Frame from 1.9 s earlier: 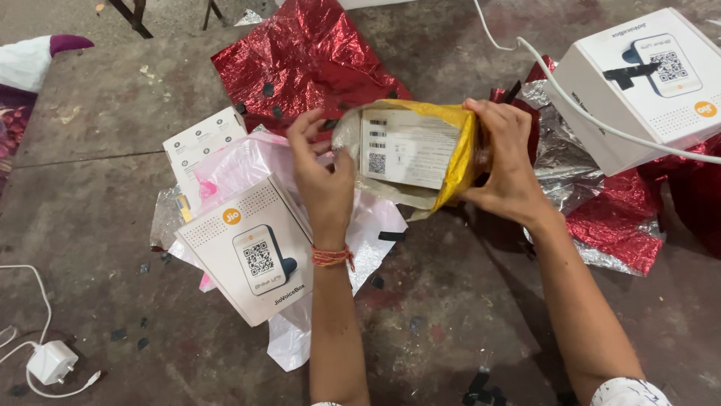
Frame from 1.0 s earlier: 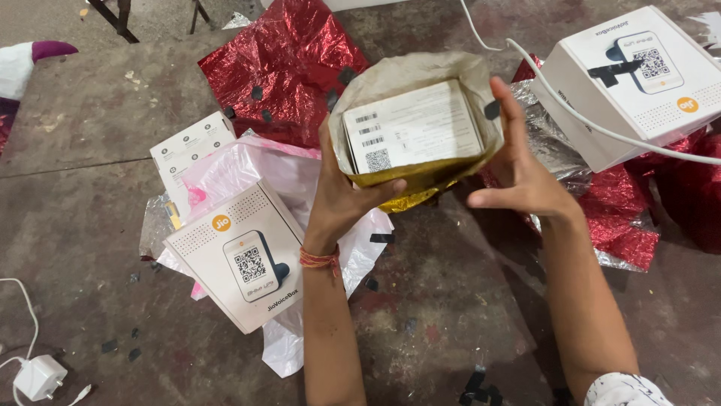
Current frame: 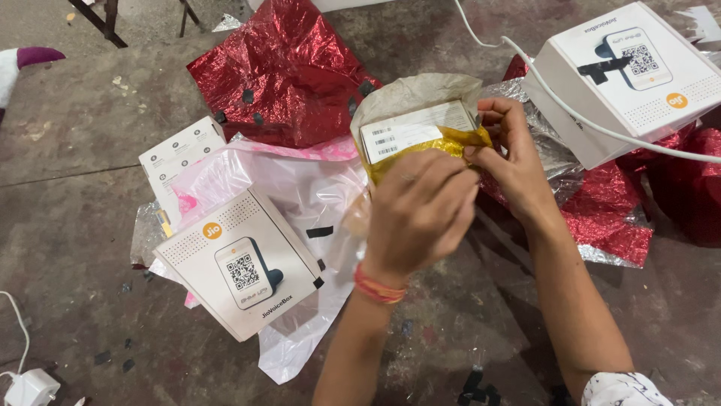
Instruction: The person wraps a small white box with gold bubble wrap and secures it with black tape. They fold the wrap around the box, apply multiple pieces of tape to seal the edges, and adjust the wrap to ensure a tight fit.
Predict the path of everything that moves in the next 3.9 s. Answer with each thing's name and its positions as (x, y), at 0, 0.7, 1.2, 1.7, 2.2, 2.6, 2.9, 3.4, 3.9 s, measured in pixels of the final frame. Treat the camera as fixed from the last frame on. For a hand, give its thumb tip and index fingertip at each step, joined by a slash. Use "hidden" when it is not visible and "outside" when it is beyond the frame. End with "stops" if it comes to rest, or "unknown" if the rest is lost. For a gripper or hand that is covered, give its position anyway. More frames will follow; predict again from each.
small white box in gold foil wrap: (419, 141) (421, 150) (419, 155) (423, 156) (424, 156) (422, 152) (423, 151) (427, 151) (432, 152)
left hand: (465, 186)/(465, 166) (462, 184)/(467, 157) (468, 181)/(467, 154) (468, 183)/(468, 153) (467, 183)/(469, 150) (467, 183)/(469, 149) (466, 183)/(470, 149) (462, 170)/(459, 139) (390, 168)/(377, 138)
right hand: (473, 154)/(479, 106) (475, 123)/(457, 117) (483, 117)/(486, 101) (489, 88)/(496, 75) (499, 101)/(492, 93) (486, 122)/(506, 58) (488, 106)/(525, 55) (481, 168)/(473, 161) (445, 177)/(433, 154)

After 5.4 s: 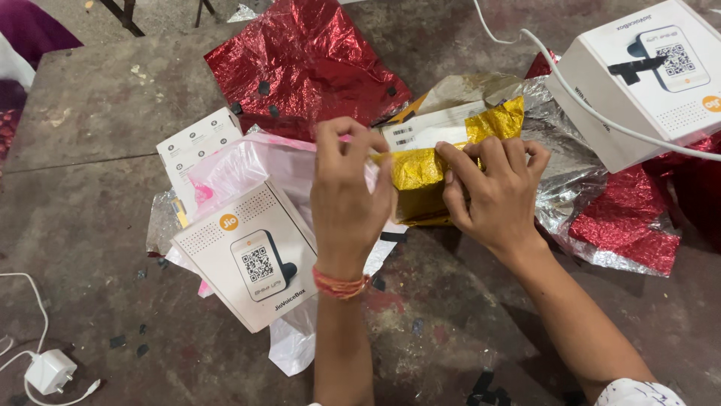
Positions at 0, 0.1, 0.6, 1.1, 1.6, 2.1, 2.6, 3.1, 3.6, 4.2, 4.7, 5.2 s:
left hand: (384, 152)/(379, 137) (362, 140)/(353, 130) (396, 165)/(397, 153) (406, 184)/(418, 167) (407, 186)/(421, 176) (394, 173)/(405, 155) (395, 184)/(411, 153) (397, 183)/(415, 150) (396, 183)/(414, 152) (407, 180)/(424, 151) (408, 180)/(421, 157) (443, 177)/(464, 142)
right hand: (452, 174)/(443, 145) (453, 174)/(443, 146) (451, 174)/(442, 144) (453, 163)/(445, 137) (448, 148)/(430, 133) (455, 125)/(443, 117) (454, 116)/(434, 88) (446, 94)/(434, 77) (519, 137)/(517, 131) (504, 143)/(488, 129) (481, 153)/(477, 139) (476, 128)/(483, 118)

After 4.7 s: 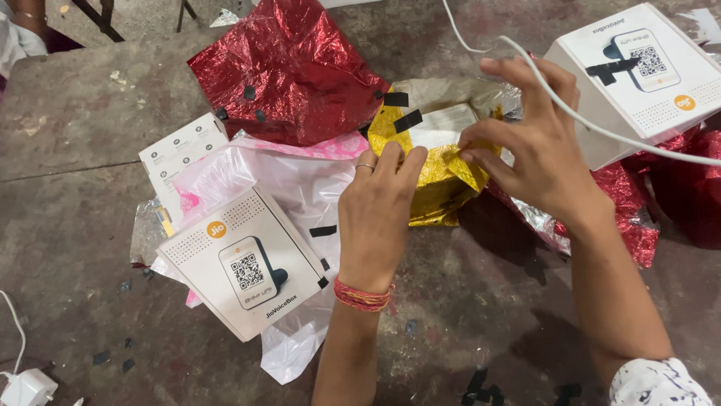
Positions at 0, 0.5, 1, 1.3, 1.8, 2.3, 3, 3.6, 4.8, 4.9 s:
left hand: (401, 182)/(414, 159) (436, 178)/(456, 143) (436, 177)/(453, 147) (441, 174)/(452, 149) (438, 178)/(451, 148) (437, 180)/(455, 147) (436, 178)/(457, 142) (439, 179)/(455, 143) (437, 177)/(458, 133) (440, 174)/(454, 137)
right hand: (473, 154)/(468, 140) (467, 130)/(474, 119) (488, 127)/(519, 65) (503, 117)/(515, 64) (527, 50)/(532, 37) (484, 124)/(499, 74) (498, 107)/(528, 62) (483, 129)/(507, 108) (478, 159)/(477, 127) (477, 158)/(480, 128)

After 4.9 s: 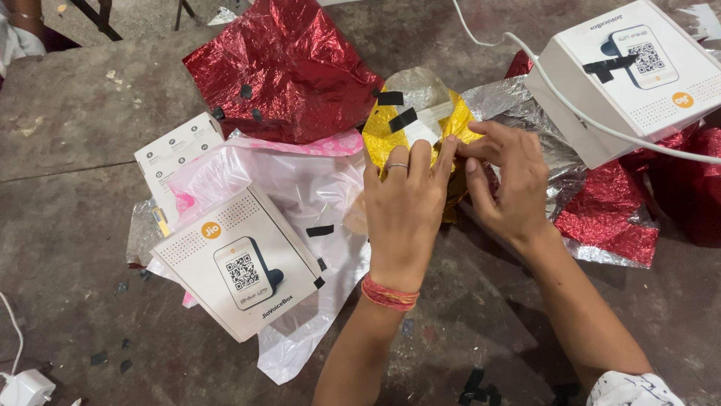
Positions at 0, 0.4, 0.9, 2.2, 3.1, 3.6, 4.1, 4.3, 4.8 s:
long black tape strip: (402, 120) (402, 120) (402, 120) (402, 120) (402, 103) (453, 206) hidden hidden hidden
left hand: (437, 173)/(450, 135) (434, 174)/(439, 143) (437, 174)/(436, 152) (436, 178)/(440, 140) (436, 174)/(441, 146) (433, 175)/(442, 140) stops
right hand: (474, 157)/(476, 126) (460, 101)/(464, 80) (422, 95)/(404, 93) (454, 192)/(454, 199) (431, 93)/(420, 91) (464, 196)/(476, 216) (445, 211)/(442, 200) (465, 173)/(466, 165) (445, 110)/(451, 81)

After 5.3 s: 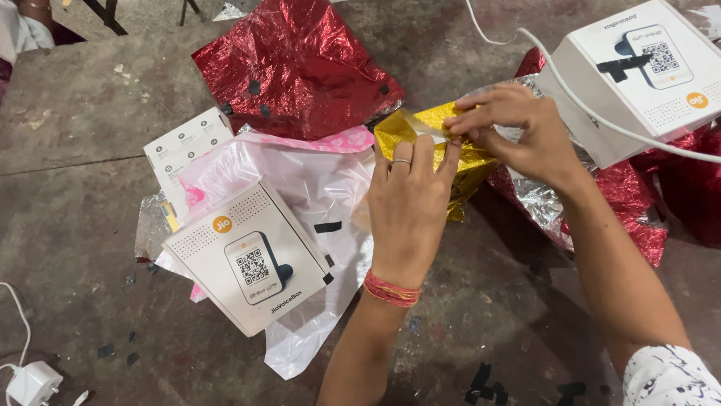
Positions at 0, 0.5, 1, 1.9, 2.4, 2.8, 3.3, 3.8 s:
left hand: (441, 172)/(452, 139) (442, 173)/(451, 140) (398, 167)/(408, 109) (398, 176)/(387, 98) (403, 179)/(401, 129) (408, 174)/(407, 166) (407, 183)/(417, 150) (402, 171)/(394, 103)
right hand: (469, 135)/(456, 124) (466, 171)/(463, 127) (463, 169)/(461, 136) (461, 169)/(456, 137) (464, 169)/(449, 139) (463, 172)/(447, 137) (480, 168)/(433, 149) (482, 175)/(425, 154)

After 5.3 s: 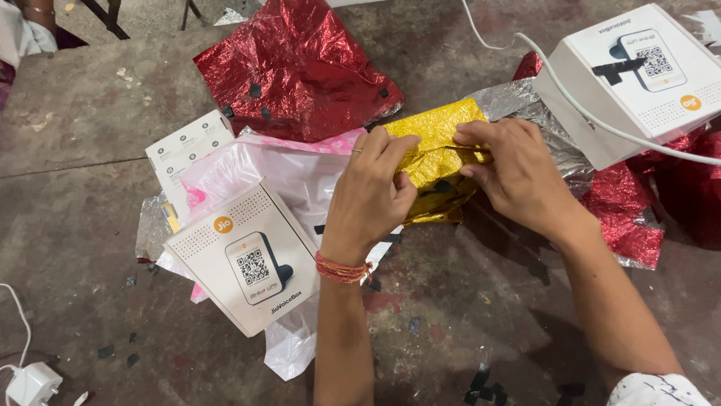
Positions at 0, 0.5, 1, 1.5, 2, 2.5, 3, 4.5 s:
short black tape piece: (443, 186) hidden hidden hidden (465, 177) (465, 142) hidden (466, 141)
left hand: (401, 177)/(414, 139) (415, 179)/(422, 144) (456, 187)/(458, 126) (434, 183)/(457, 130) (434, 184)/(459, 131) (435, 185)/(457, 131) (437, 183)/(452, 125) (438, 185)/(438, 132)
right hand: (464, 169)/(466, 129) (463, 166)/(503, 120) (456, 169)/(506, 122) (473, 183)/(477, 182) (481, 176)/(482, 175) (486, 155)/(475, 144) (476, 170)/(467, 138) (473, 169)/(474, 154)

